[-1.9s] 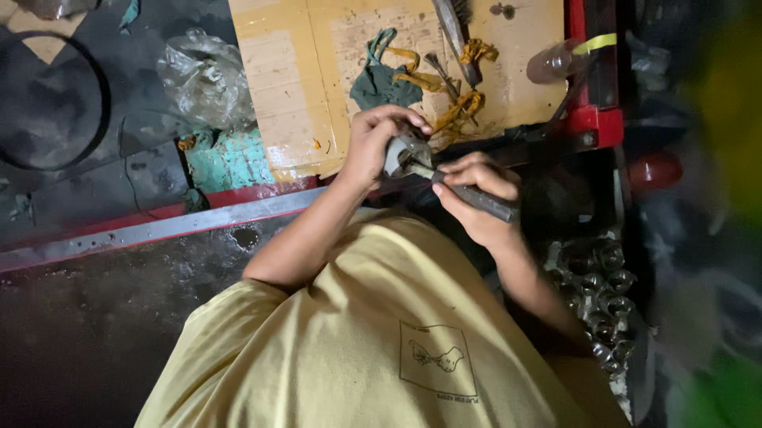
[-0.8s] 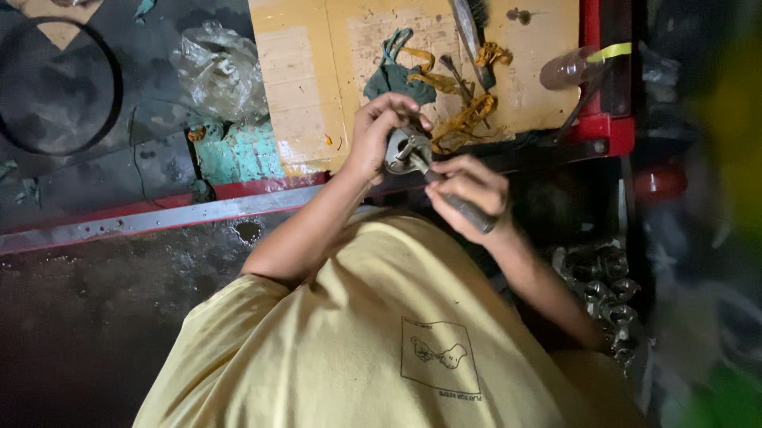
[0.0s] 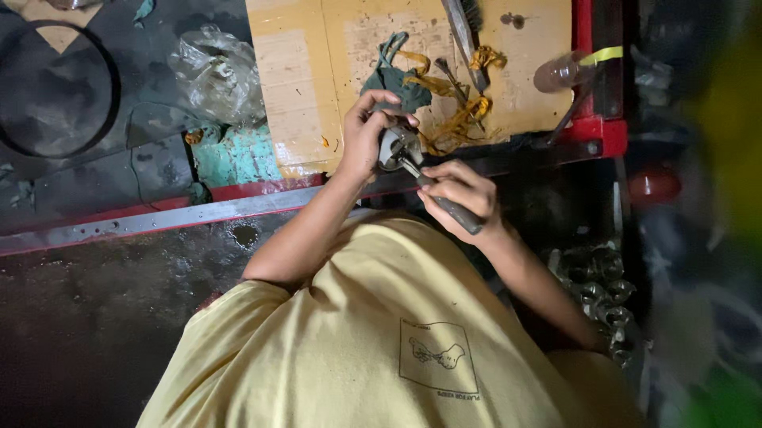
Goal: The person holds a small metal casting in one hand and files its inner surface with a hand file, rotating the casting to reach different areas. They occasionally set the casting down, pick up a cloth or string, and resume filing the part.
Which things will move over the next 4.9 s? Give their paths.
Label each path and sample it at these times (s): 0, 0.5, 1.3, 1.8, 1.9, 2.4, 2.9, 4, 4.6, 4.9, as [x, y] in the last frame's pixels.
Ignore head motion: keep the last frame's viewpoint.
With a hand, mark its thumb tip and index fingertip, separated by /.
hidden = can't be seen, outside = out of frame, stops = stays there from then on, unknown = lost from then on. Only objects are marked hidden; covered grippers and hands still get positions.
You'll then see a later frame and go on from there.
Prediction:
small round metal casting: [400, 146] [400, 143] [390, 144] [383, 138] [384, 138] [400, 129] [397, 130] [397, 136] [403, 121] [408, 115]
hand file with dark handle: [443, 199] [450, 192] [517, 144] [504, 127] [501, 122] [506, 111] stops
orange cloth strip: [464, 118] [464, 118] [464, 118] [464, 118] [464, 118] [464, 118] [476, 103] [503, 123] [503, 110] [446, 120]
left hand: [390, 120]/[397, 103] [383, 116]/[393, 99] [375, 119]/[385, 105] [368, 117]/[374, 104] [369, 117]/[377, 105] [385, 109]/[393, 98] [382, 111]/[390, 99] [383, 113]/[391, 100] [387, 98]/[397, 85] [393, 95]/[400, 77]
right hand: [423, 191]/[431, 189] [428, 188]/[444, 186] [538, 157]/[545, 138] [510, 124]/[519, 116] [501, 120]/[514, 112] [485, 110]/[498, 99] [479, 117]/[491, 111] [511, 115]/[504, 117] [502, 122]/[503, 117] [452, 142]/[447, 131]

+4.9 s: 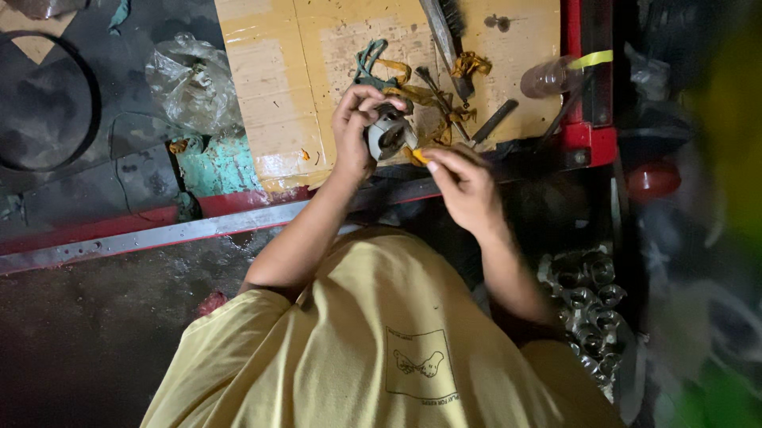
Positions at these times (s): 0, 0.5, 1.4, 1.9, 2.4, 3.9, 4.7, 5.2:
small round metal casting: [389, 136] [392, 141] [381, 140] [379, 145] [361, 138] [365, 156] stops
orange cloth strip: [421, 156] hidden hidden hidden [402, 156] [376, 157] [379, 161] [382, 178]
left hand: [373, 115]/[379, 96] [377, 127]/[374, 105] [354, 122]/[349, 100] [358, 124]/[355, 100] [339, 115]/[346, 95] [345, 134]/[346, 109] stops
right hand: [434, 165]/[429, 154] [400, 155]/[398, 141] [387, 154]/[390, 152] [389, 159]/[391, 151] [410, 159]/[407, 153] [388, 163]/[387, 153] [388, 168]/[385, 159] [378, 184]/[375, 172]

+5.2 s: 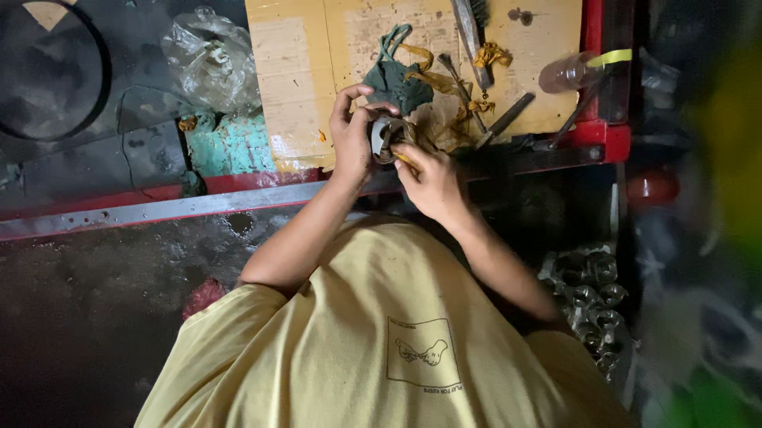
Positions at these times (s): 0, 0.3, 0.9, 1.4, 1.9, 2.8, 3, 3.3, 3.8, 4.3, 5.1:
small round metal casting: [389, 138] [390, 137] [400, 141] [413, 128] [424, 116] [415, 122] [408, 129] [405, 136] [388, 135] [377, 110] [386, 134]
hand file with dark handle: [506, 120] [506, 120] [506, 120] [506, 120] [503, 112] [523, 96] [499, 118] [462, 144] [470, 161] [429, 198] [438, 214]
orange cloth strip: [402, 156] [428, 140] [493, 108] [496, 82] stops
left hand: [368, 111]/[369, 90] [372, 109]/[382, 91] [381, 115]/[397, 90] [394, 106]/[409, 80] [403, 98]/[416, 88] [395, 95]/[416, 92] [390, 102]/[411, 97] [386, 112]/[409, 105] [372, 113]/[389, 103] [368, 80]/[383, 77] [379, 104]/[393, 103]
right hand: [399, 162]/[396, 150] [439, 150]/[433, 142] [501, 108]/[509, 103] [505, 98]/[513, 100] [501, 105]/[520, 101] [523, 141]/[545, 130] [490, 162]/[507, 148] [451, 175]/[465, 158] [436, 160]/[454, 153] [411, 154]/[429, 158] [421, 177]/[437, 185]

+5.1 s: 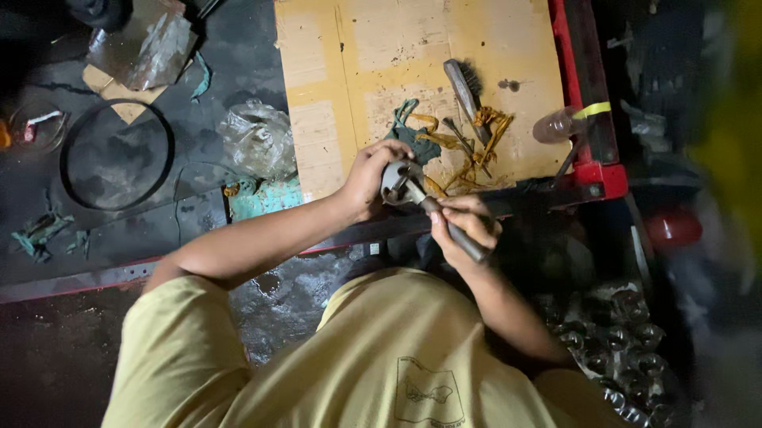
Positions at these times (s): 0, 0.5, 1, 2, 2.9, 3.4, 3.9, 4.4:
small round metal casting: [402, 182] [436, 182] [450, 178] [441, 176] [452, 188] [451, 195] stops
hand file with dark handle: [446, 222] [501, 200] [514, 202] [506, 190] [513, 208] [515, 214] [515, 204] [513, 212]
left hand: [395, 158]/[406, 157] [423, 159]/[435, 155] [443, 153]/[457, 151] [431, 154]/[445, 148] [446, 160]/[462, 162] [450, 161]/[469, 173] [451, 163]/[465, 170] [441, 161]/[457, 171]
right hand: [434, 213]/[448, 218] [478, 190]/[494, 197] [498, 188]/[518, 192] [487, 180]/[504, 184] [500, 194]/[517, 199] [493, 200]/[511, 203] [497, 197]/[514, 199] [491, 205]/[508, 206]

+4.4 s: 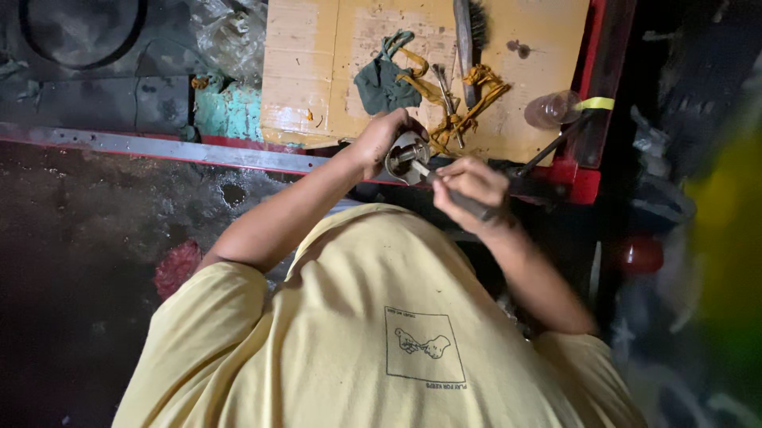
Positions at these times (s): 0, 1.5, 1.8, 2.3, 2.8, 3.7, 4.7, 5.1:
small round metal casting: [407, 158] [396, 137] [396, 134] [394, 138] [396, 134] [393, 165] [397, 148] [378, 139]
hand file with dark handle: [455, 193] [424, 191] [430, 186] [432, 186] [436, 181] [505, 159] [433, 199] [505, 170]
left hand: [411, 117]/[425, 133] [382, 97]/[404, 112] [378, 94]/[401, 108] [377, 102]/[401, 114] [375, 102]/[398, 111] [377, 127]/[404, 131] [371, 118]/[395, 121] [353, 113]/[374, 112]
right hand: [434, 178]/[450, 185] [412, 181]/[427, 182] [417, 176]/[430, 176] [422, 173]/[432, 176] [419, 170]/[430, 173] [557, 165]/[539, 158] [425, 190]/[443, 191] [497, 163]/[500, 158]

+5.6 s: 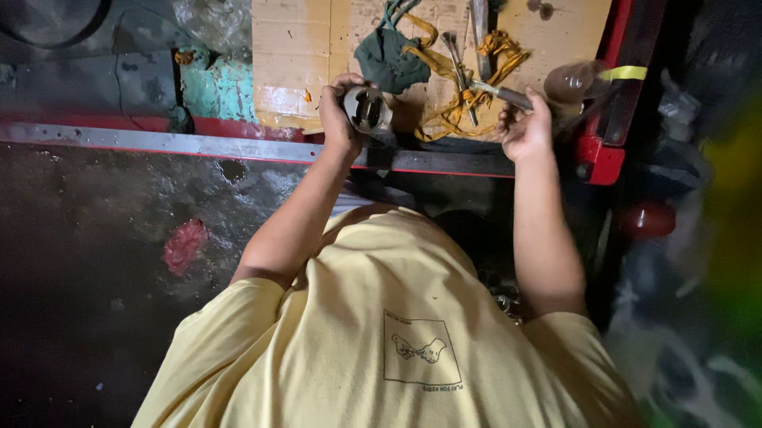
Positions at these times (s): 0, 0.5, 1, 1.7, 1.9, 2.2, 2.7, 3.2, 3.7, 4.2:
small round metal casting: [367, 109] [352, 112] [349, 106] [354, 92] [358, 96] [368, 98] [372, 98] [375, 100] [379, 110] [387, 115]
orange cloth strip: [502, 74] [502, 74] [502, 74] [489, 83] [490, 90] [489, 90] [484, 91] [487, 92] [488, 94] [495, 123]
orange cloth strip: [435, 124] [418, 121] [426, 92] stops
left hand: [333, 77]/[360, 74] [329, 83]/[349, 76] [323, 78]/[344, 71] [329, 62]/[351, 57] [335, 65]/[356, 59] [345, 67]/[367, 61] [351, 67]/[372, 63] [354, 68]/[377, 64] [360, 78]/[380, 74] [366, 84]/[387, 81]
right hand: [528, 75]/[507, 89] [427, 126]/[432, 124] [423, 111]/[433, 112] [492, 97]/[495, 71] [485, 102]/[493, 78] [497, 92]/[496, 78] [475, 99]/[490, 76] [482, 96]/[496, 74] [491, 103]/[495, 83] [506, 86]/[495, 70]

